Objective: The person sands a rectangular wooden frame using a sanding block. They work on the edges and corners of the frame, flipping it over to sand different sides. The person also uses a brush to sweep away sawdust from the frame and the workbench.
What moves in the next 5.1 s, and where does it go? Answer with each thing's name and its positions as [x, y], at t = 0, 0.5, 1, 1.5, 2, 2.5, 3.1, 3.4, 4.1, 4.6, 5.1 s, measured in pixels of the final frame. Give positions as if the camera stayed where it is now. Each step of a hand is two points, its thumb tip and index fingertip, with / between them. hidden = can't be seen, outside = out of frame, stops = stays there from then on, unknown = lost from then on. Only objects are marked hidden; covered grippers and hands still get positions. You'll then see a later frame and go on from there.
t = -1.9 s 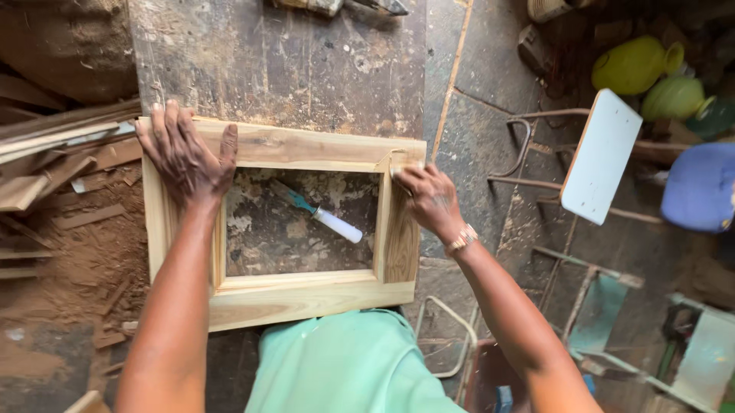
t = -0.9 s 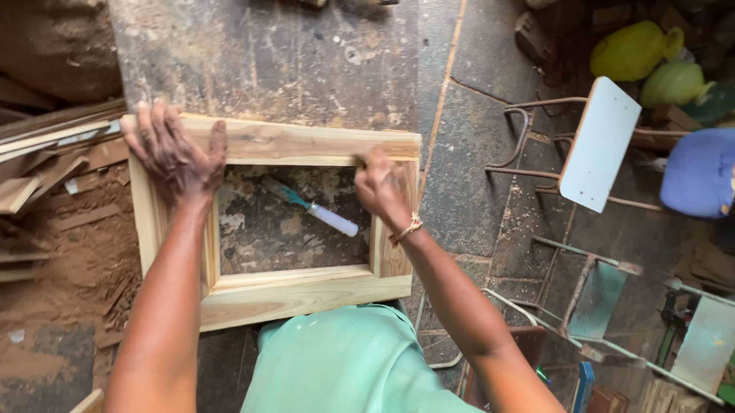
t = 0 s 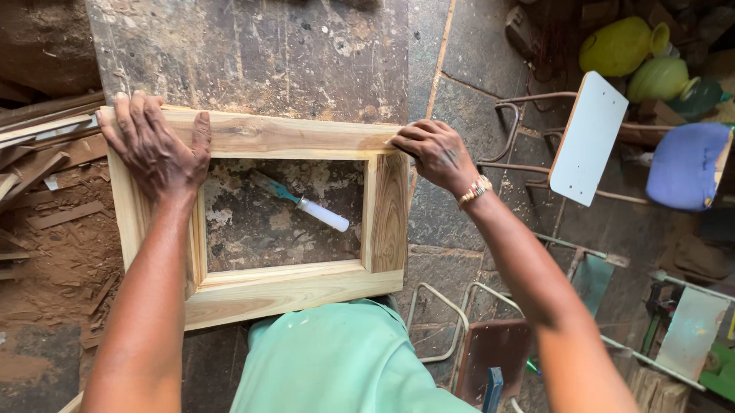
dark flat sanding block: [397, 142] [389, 154] [403, 200] [400, 227] [277, 162] [225, 122] [185, 166] [230, 121] [286, 136] [306, 135] [301, 125]
rectangular wooden frame: [268, 213] [270, 216] [278, 227] [284, 224] [279, 221] [273, 205] [275, 205] [272, 204] [274, 209] stops
left hand: [201, 116]/[146, 97] [206, 115]/[158, 102] [167, 109]/[108, 96] [177, 149]/[151, 164] [139, 161]/[138, 165] [161, 172]/[151, 171] [168, 171]/[164, 170] [166, 174]/[156, 172] [153, 174]/[160, 177] [151, 180]/[163, 180] [149, 181]/[164, 186]
right hand: [409, 154]/[397, 149] [400, 159]/[386, 156] [404, 207]/[401, 188] [402, 226]/[399, 202] [284, 172]/[275, 145] [216, 142]/[213, 134] [200, 172]/[175, 155] [229, 127]/[222, 130] [295, 155]/[279, 133] [310, 149]/[293, 128] [301, 123]/[298, 126]

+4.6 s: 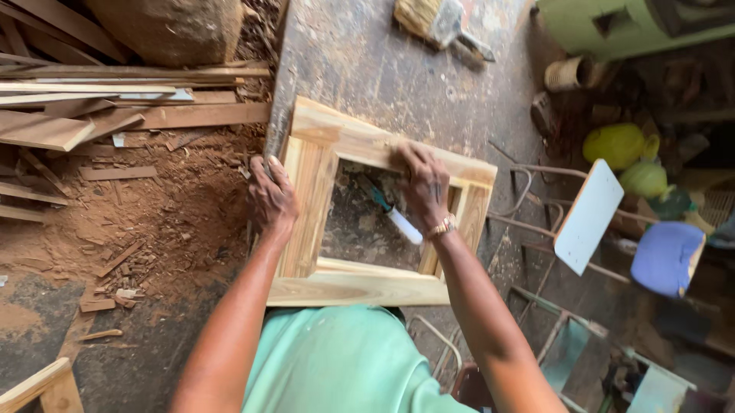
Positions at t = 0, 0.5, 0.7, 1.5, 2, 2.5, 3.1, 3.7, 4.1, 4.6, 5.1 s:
dark flat sanding block: [402, 156] [396, 147] [375, 150] [381, 162] [433, 159] [395, 152] [355, 153] [319, 137] [357, 254] [372, 293] [354, 192]
left hand: [269, 161]/[267, 164] [269, 161]/[269, 169] [267, 160]/[267, 167] [268, 159]/[260, 160] [265, 160]/[268, 169] [270, 158]/[265, 160] [218, 199]/[224, 198] [140, 339]/[151, 348] [178, 252]/[181, 255] [262, 183]/[259, 180] [280, 186]/[256, 177]
right hand: [400, 168]/[394, 147] [398, 145]/[392, 146] [379, 159]/[367, 147] [381, 169]/[378, 148] [426, 155]/[420, 152] [389, 153]/[383, 135] [354, 160]/[345, 143] [326, 130]/[315, 129] [358, 259]/[346, 229] [377, 299]/[376, 276] [347, 207]/[359, 204]

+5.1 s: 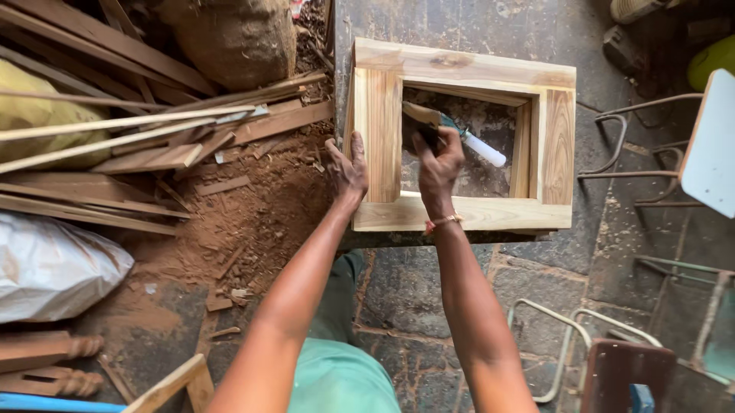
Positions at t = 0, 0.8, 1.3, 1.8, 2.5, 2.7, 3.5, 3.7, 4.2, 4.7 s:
dark flat sanding block: [423, 119] [411, 179] [412, 162] [412, 148] [405, 162] [404, 173] [402, 170] [406, 177] [402, 188] [401, 155]
left hand: [352, 128]/[330, 137] [346, 141]/[331, 142] [345, 139]/[335, 144] [344, 141]/[332, 143] stops
right hand: [418, 135]/[429, 132] [403, 162]/[395, 166] [403, 155]/[397, 154] [404, 149]/[403, 149] [405, 155]/[399, 160] [402, 162]/[397, 165] [404, 164]/[401, 165] [402, 165]/[399, 167] stops

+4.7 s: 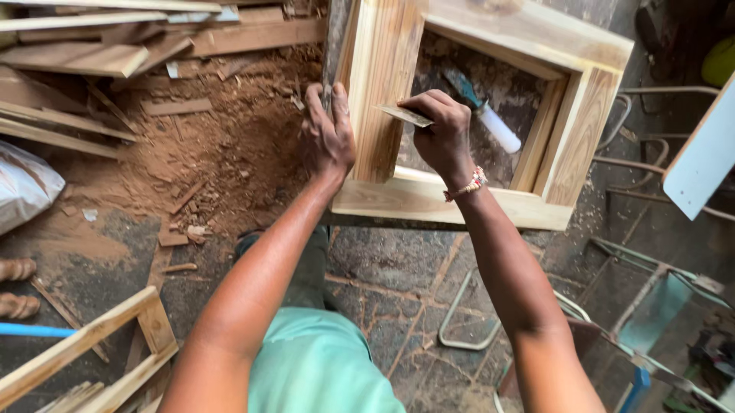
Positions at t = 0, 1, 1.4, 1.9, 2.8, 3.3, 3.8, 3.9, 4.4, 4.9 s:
dark flat sanding block: [405, 116] [391, 165] [394, 160] [390, 155] [456, 168] [531, 249] [545, 238] [561, 214] [584, 154] [620, 187]
wide paint brush: hidden hidden hidden hidden hidden outside outside outside [402, 73] [445, 92]
left hand: [333, 90]/[323, 89] [334, 91]/[323, 89] [336, 88]/[331, 94] [328, 92]/[328, 98] [337, 90]/[314, 80] outside outside outside [422, 55]/[377, 17] [453, 86]/[427, 62]
right hand: [399, 129]/[401, 129] [397, 141]/[396, 142] [397, 139]/[396, 143] [398, 141]/[396, 140] [449, 164]/[453, 156] [529, 218]/[532, 216] [548, 207]/[554, 203] [552, 203]/[560, 198] [572, 157]/[577, 148] [605, 184]/[610, 177]

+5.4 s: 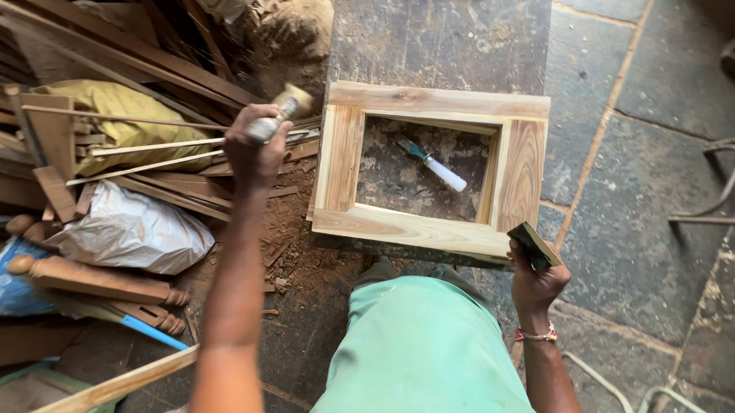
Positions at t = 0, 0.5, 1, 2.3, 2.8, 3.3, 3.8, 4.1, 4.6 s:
dark flat sanding block: [534, 247] [520, 266] [516, 271] [518, 266] [481, 247] [398, 183] [370, 196] [361, 142] [361, 187]
wide paint brush: [273, 117] [297, 158] [343, 106] [420, 21] stops
left hand: [294, 127]/[283, 120] [306, 164]/[302, 160] [333, 98]/[332, 90] [417, 77]/[423, 43] [300, 162]/[292, 161] [298, 219]/[321, 219] [296, 235]/[321, 239] [296, 236]/[321, 242] [300, 238]/[328, 239]
right hand: [515, 241]/[524, 239] [501, 256]/[508, 255] [497, 257]/[504, 257] [495, 268]/[510, 264] [477, 255]/[491, 241] [407, 193]/[397, 180] [390, 200]/[365, 196] [360, 144]/[356, 149] [372, 183]/[353, 192]

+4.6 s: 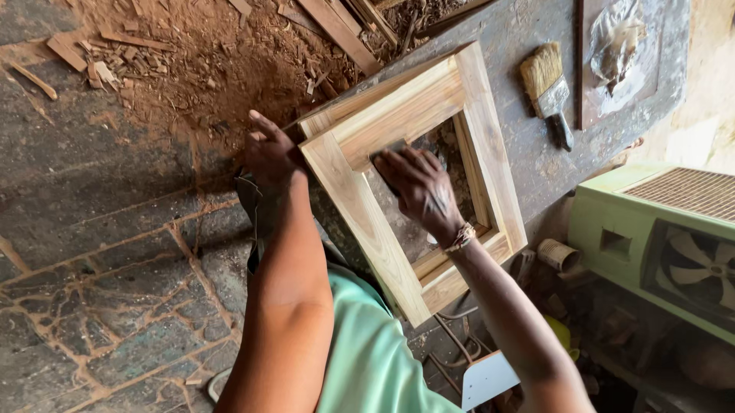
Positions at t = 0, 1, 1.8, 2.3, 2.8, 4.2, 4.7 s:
dark flat sanding block: [390, 164] [431, 124] [347, 189] [323, 178] [307, 157] [345, 185] [336, 190]
right hand: [402, 174]/[378, 159] [429, 132]/[419, 125] [352, 196]/[342, 176] [336, 181]/[333, 168] [328, 166]/[332, 147] [345, 197]/[339, 175] [328, 211]/[326, 176]

